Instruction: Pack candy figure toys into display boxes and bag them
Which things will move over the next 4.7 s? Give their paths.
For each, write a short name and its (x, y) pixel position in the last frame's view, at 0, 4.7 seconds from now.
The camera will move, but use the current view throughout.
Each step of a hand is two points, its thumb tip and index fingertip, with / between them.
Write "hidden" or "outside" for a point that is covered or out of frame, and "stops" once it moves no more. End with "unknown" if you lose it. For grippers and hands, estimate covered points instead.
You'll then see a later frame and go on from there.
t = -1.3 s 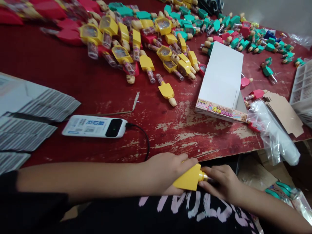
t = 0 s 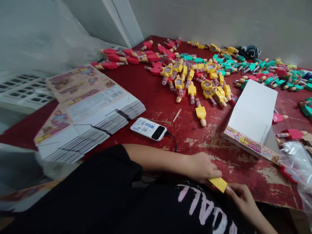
cardboard display box with tall white back: (253, 120) (298, 101)
left hand: (210, 187)/(217, 175) (245, 112)/(237, 120)

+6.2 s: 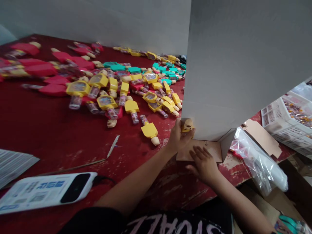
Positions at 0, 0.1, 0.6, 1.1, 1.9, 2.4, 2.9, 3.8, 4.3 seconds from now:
yellow candy figure toy: (187, 127) (187, 126) (187, 129) (184, 144) (188, 131) stops
yellow candy figure toy: (150, 131) (150, 131) (150, 131) (148, 133) (202, 148) (190, 145) (186, 143) stops
yellow candy figure toy: (132, 107) (132, 107) (132, 107) (132, 107) (132, 107) (132, 107) (131, 106) (172, 172) (187, 180)
left hand: (195, 129)/(186, 125) (195, 129)/(186, 125) (196, 132)/(189, 122) (156, 146)/(155, 141) (193, 130)/(189, 124) (190, 128)/(191, 129) (149, 118)/(145, 115) (166, 220)/(170, 210) (189, 181)/(188, 190)
right hand: (188, 165)/(189, 153) (182, 166)/(184, 155) (196, 137)/(191, 125) (189, 147)/(185, 133) (212, 143)/(211, 146) (190, 146)/(194, 142) (187, 141)/(191, 134) (191, 169)/(189, 161) outside

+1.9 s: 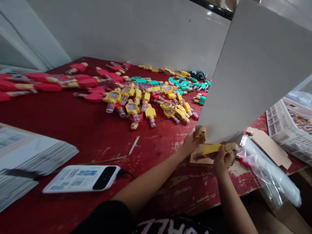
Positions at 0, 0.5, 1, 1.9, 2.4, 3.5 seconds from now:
yellow candy figure toy: (212, 150) (201, 147) (197, 146) (200, 143) stops
yellow candy figure toy: (151, 112) (151, 112) (151, 113) (188, 166) (204, 167) (203, 150)
left hand: (204, 133)/(199, 130) (201, 132)/(200, 134) (164, 124)/(161, 121) (183, 208)/(186, 201) (203, 175)/(201, 186) (192, 153)/(191, 152)
right hand: (221, 146)/(219, 149) (200, 148)/(204, 145) (198, 144)/(202, 138) (204, 166)/(201, 160) (229, 216)/(222, 218) (205, 146)/(208, 149)

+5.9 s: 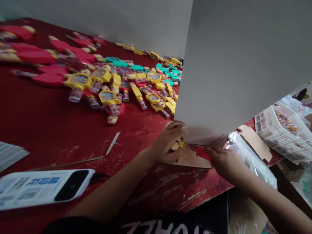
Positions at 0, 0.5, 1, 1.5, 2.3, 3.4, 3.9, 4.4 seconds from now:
yellow candy figure toy: (177, 145) (177, 148) (173, 147) (161, 136) (159, 135) (160, 133) hidden hidden
red candy figure toy: (203, 153) (189, 142) (182, 134) (173, 125) (173, 125) (173, 125) hidden hidden
red candy figure toy: hidden hidden hidden (216, 134) (194, 146) (175, 132) stops
red candy figure toy: hidden hidden hidden (229, 126) (229, 126) (228, 124) (212, 149) (204, 149)
left hand: (179, 148)/(181, 145) (179, 150)/(182, 148) (177, 146)/(175, 148) (166, 134)/(162, 135) (163, 136)/(159, 135) (164, 134)/(161, 134) (171, 139)/(179, 133) (172, 134)/(180, 129)
right hand: (214, 159)/(204, 150) (192, 145)/(194, 148) unknown

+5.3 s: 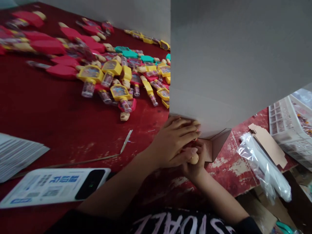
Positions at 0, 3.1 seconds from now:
red candy figure toy: (193, 158) (206, 154)
right hand: (185, 151)/(191, 147) (197, 184)/(205, 159)

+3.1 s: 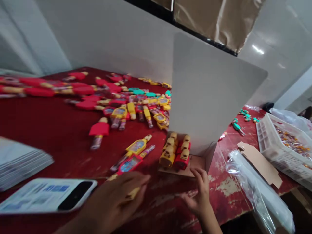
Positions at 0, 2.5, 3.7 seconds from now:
right hand: (176, 197)/(187, 171) (212, 200)/(224, 230) (202, 177)/(193, 169)

